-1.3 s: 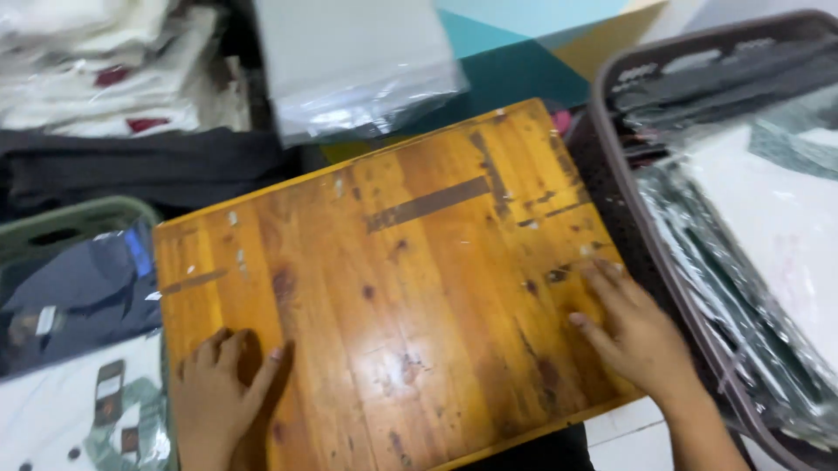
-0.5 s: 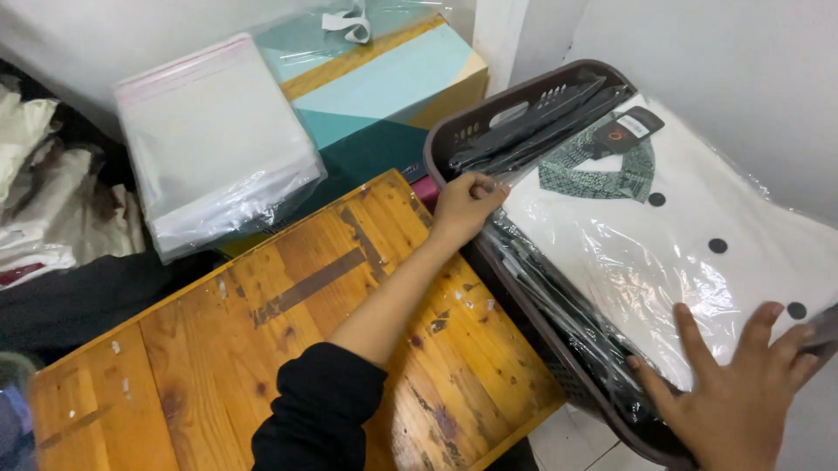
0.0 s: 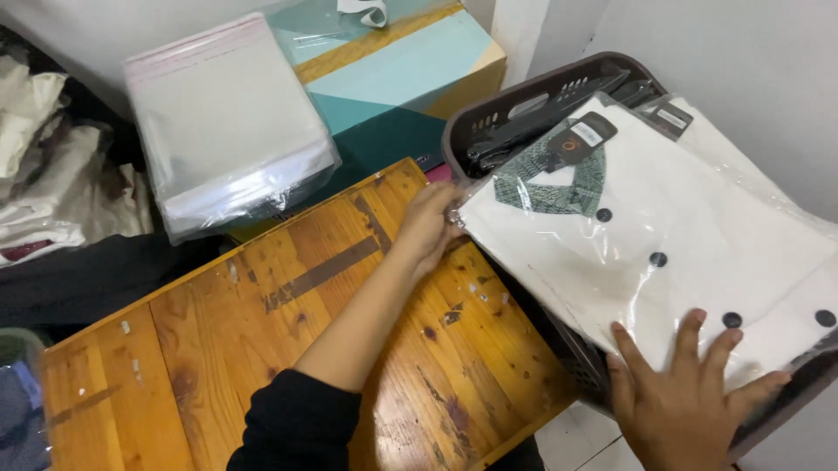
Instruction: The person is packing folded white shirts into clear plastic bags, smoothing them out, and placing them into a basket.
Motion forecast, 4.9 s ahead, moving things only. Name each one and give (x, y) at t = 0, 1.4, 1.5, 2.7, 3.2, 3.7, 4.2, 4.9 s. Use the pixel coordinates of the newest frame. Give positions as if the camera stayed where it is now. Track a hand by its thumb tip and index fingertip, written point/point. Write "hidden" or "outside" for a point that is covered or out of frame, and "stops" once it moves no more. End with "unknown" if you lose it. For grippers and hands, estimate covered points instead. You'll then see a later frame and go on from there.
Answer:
folded white shirt with green patterned collar: (635, 255) (324, 383) (328, 383) (324, 387) (336, 379) (236, 427) (191, 447) (191, 447)
crinkled clear plastic bag: (635, 255) (316, 388) (320, 388) (309, 399) (325, 387) (396, 322) (455, 309) (451, 335)
left hand: (462, 189)/(465, 193) outside/(248, 464) outside/(241, 462) (192, 424)/(193, 397) (241, 402)/(228, 423) (105, 468)/outside (205, 446)/(185, 429) (334, 295)/(348, 292)
right hand: (613, 357)/(620, 325) (368, 342)/(359, 302) (368, 343)/(360, 302) (394, 304)/(384, 275) (414, 289)/(422, 295) (470, 239)/(469, 242) (548, 248)/(549, 252) (582, 278)/(581, 271)

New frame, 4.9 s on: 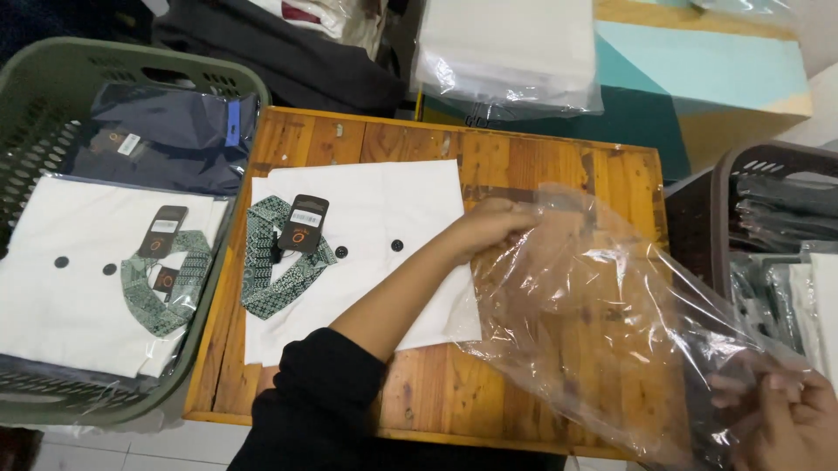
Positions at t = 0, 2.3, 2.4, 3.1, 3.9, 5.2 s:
crinkled clear plastic bag: (622, 327) hidden (754, 221) (495, 243) (459, 281) (447, 288)
left hand: (534, 221)/(536, 226) (485, 227)/(494, 234) (474, 223)/(489, 221) (400, 256)/(375, 205) (355, 314)/(374, 288) (393, 277)/(397, 238)

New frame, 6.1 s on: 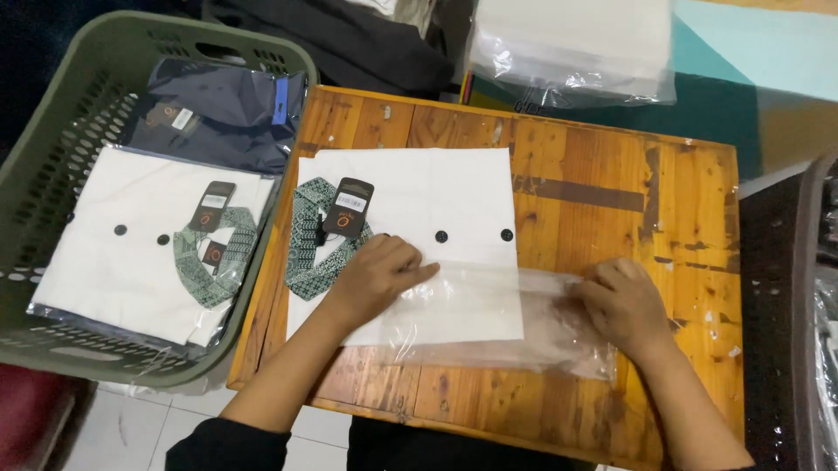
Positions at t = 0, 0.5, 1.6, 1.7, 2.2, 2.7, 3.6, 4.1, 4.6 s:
folded white shirt with green patterned collar: (406, 245) (406, 245) (406, 245) (406, 245) (406, 245) (406, 245) (406, 245) (406, 245) (473, 270)
crinkled clear plastic bag: (498, 318) (478, 366) (222, 409) (157, 409) outside (64, 356) (96, 361) hidden hidden
left hand: (424, 270)/(433, 270) (397, 417)/(407, 312) (86, 416)/(77, 389) (109, 399)/(98, 365) (79, 408)/(53, 395) (46, 400)/(31, 370) (54, 384)/(55, 363) (115, 360)/(129, 343) (408, 255)/(392, 190)
right hand: (580, 288)/(585, 293) (563, 421)/(558, 335) (289, 402)/(250, 377) (239, 394)/(190, 377) (63, 375)/(36, 363) (100, 369)/(95, 370) (107, 385)/(87, 360) (292, 364)/(289, 342) (478, 327)/(496, 272)

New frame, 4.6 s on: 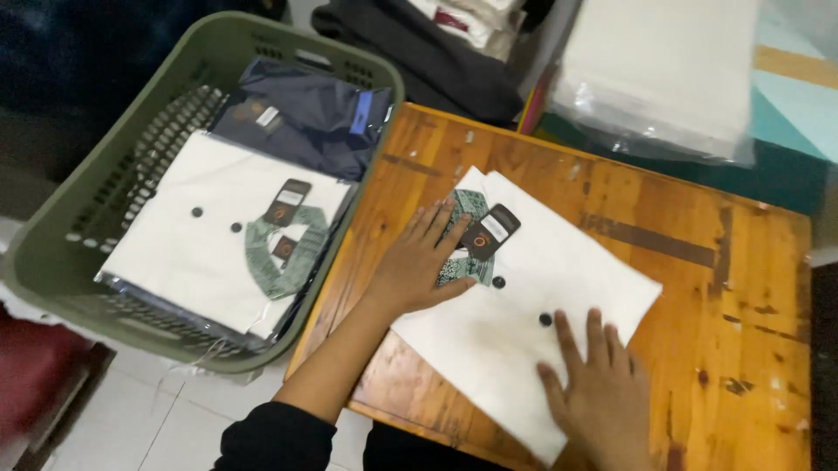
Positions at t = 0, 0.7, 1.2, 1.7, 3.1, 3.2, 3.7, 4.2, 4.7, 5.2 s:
folded white shirt with green patterned collar: (524, 304) (549, 332) (549, 346) stops
flat clear plastic bag with adhesive strip: hidden hidden hidden hidden (563, 241) (552, 230) (537, 216) (485, 248) (480, 226) (453, 237)
left hand: (475, 280)/(469, 215) (550, 288)/(560, 237) (539, 271)/(547, 221) (540, 270)/(547, 222) (451, 255)/(476, 232) (413, 281)/(450, 227) (516, 277)/(514, 226) (395, 293)/(428, 210) (421, 234)/(428, 209) (434, 232)/(425, 179)
right hand: (537, 362)/(558, 310) (631, 226)/(644, 193) (640, 142)/(651, 107) (663, 129)/(657, 130) (563, 380)/(593, 333) (597, 391)/(620, 340) (569, 379)/(586, 324) (606, 349)/(634, 313) (552, 272)/(550, 239) (523, 375)/(513, 332)

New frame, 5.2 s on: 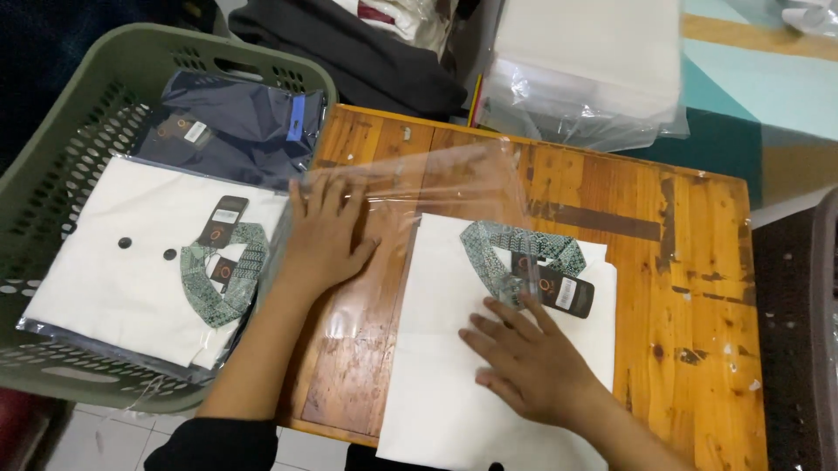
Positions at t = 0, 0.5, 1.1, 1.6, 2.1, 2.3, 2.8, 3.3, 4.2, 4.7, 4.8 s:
flat clear plastic bag with adhesive strip: (399, 238) (448, 243) (451, 245) (440, 221) (432, 187) (413, 153) (442, 131) (423, 205) (415, 194) (387, 198) (366, 190)
left hand: (379, 235)/(364, 182) (499, 300)/(503, 252) (478, 284)/(497, 255) (439, 248)/(461, 213) (354, 213)/(348, 161) (333, 184)/(304, 144) (285, 179)/(330, 156) (368, 251)/(372, 165) (331, 187)/(257, 148) (455, 284)/(454, 216) (445, 267)/(438, 204)
right hand: (479, 374)/(465, 331) (451, 430)/(432, 396) (531, 307)/(535, 296) (545, 289)/(555, 264) (473, 225)/(473, 184) (486, 174)/(482, 121) (415, 209)/(379, 241) (419, 256)/(406, 292) (492, 243)/(462, 222) (492, 255)/(507, 203) (481, 310)/(515, 250)

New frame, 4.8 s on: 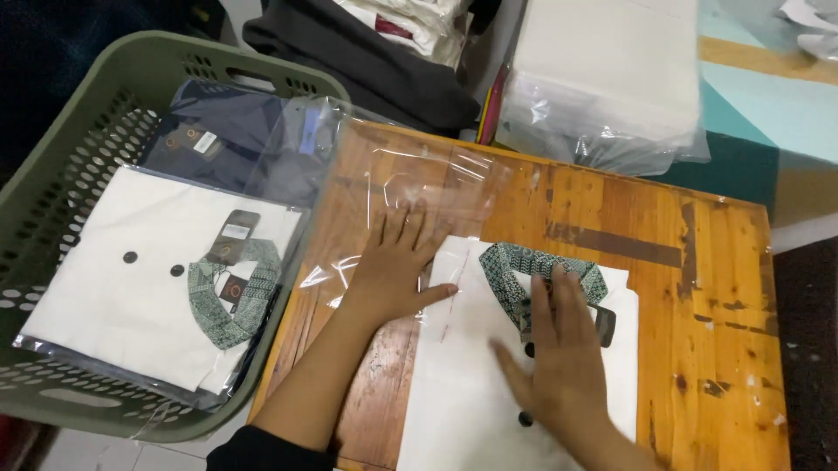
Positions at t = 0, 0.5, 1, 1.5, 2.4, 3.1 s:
folded white shirt with green patterned collar: (521, 373) (574, 375) (570, 377) (572, 378) (520, 379) (561, 335)
flat clear plastic bag with adhesive strip: (380, 209) (384, 207) (386, 209) (389, 207) (416, 192) (417, 166)
left hand: (460, 290)/(453, 225) (452, 282)/(451, 219) (452, 290)/(453, 227) (450, 292)/(460, 236) (472, 293)/(487, 242) (461, 300)/(472, 242)
right hand: (497, 337)/(535, 277) (577, 413)/(566, 351) (593, 382)/(615, 336) (604, 302)/(651, 294) (528, 292)/(524, 274) (568, 247)/(598, 219)

